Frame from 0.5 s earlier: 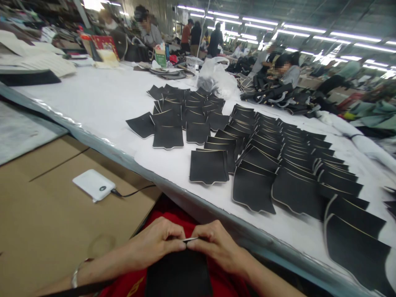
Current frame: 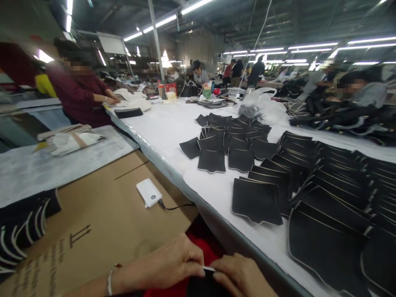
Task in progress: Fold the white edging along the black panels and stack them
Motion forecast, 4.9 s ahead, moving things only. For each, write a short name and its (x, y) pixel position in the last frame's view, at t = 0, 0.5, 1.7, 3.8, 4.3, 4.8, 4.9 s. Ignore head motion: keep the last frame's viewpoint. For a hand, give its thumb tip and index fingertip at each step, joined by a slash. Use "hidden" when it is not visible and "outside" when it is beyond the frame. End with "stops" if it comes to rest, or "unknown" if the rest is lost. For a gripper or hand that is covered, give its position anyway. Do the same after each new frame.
black panel with white edging: (204, 285) (179, 256) hidden outside outside hidden hidden
black panel with white edging: (212, 161) (212, 161) (197, 178) hidden hidden outside outside
left hand: (203, 274)/(196, 283) (187, 229)/(188, 248) (130, 187)/(136, 191) (191, 264)/(185, 265) (186, 260)/(184, 262) unknown
right hand: (214, 274)/(214, 283) (203, 235)/(198, 238) (205, 190)/(198, 184) unknown

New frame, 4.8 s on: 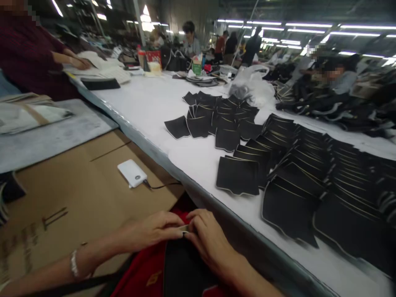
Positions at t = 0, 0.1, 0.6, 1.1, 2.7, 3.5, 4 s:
black panel with white edging: (186, 267) (188, 269) (189, 267) (191, 266) (193, 265) outside outside
right hand: (190, 234)/(192, 236) (188, 235)/(192, 237) (187, 235)/(192, 238) (194, 241)/(195, 239) (205, 236)/(208, 249) (210, 194)/(205, 184) (174, 145)/(179, 135)

